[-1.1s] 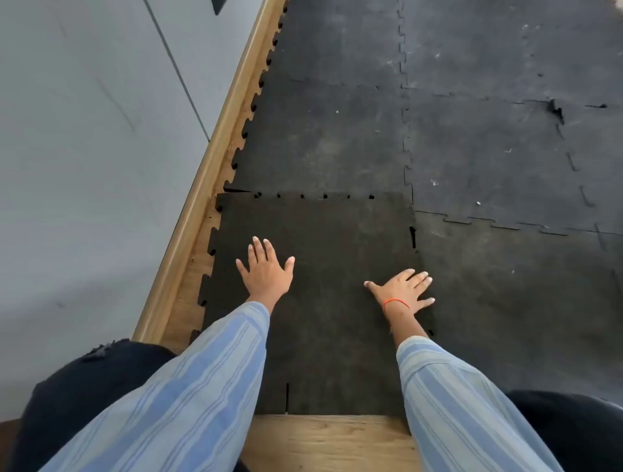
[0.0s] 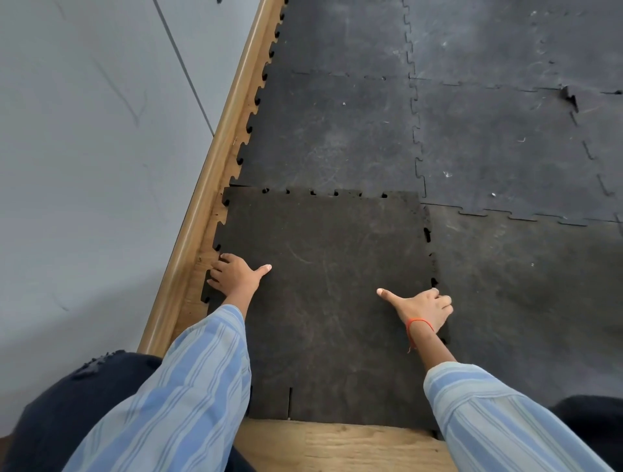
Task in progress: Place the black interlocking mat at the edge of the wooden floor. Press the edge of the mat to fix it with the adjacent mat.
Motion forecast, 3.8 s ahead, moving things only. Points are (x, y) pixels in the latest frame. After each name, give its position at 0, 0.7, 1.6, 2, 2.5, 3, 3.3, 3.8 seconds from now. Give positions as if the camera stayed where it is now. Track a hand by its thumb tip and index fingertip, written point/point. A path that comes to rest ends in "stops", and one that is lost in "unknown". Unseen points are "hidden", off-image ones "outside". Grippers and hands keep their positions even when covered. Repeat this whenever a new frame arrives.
left hand: (269, 267)/(221, 254) (265, 268)/(222, 254) (344, 284)/(320, 252) (346, 283)/(322, 250) (352, 281)/(332, 248) stops
right hand: (379, 290)/(432, 301) (384, 285)/(427, 307) (373, 294)/(424, 276) (382, 300)/(431, 284) (385, 287)/(429, 272) (382, 286)/(424, 270) (392, 331)/(434, 326) (395, 346)/(439, 341)

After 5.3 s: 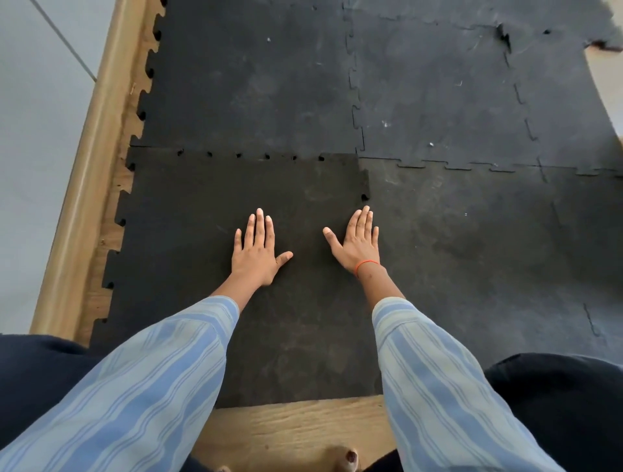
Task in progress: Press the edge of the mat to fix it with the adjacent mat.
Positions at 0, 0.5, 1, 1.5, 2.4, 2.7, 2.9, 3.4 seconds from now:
left hand: (290, 250)/(265, 216) (295, 250)/(267, 203) (290, 239)/(255, 171) (290, 237)/(255, 169) (251, 217)/(217, 155) (239, 205)/(189, 152) (230, 199)/(170, 153) (234, 202)/(227, 152)
right hand: (328, 231)/(360, 212) (324, 214)/(359, 192) (316, 199)/(343, 172) (308, 180)/(328, 163) (259, 181)/(270, 158) (252, 194)/(269, 159) (249, 200)/(269, 158) (261, 195)/(298, 159)

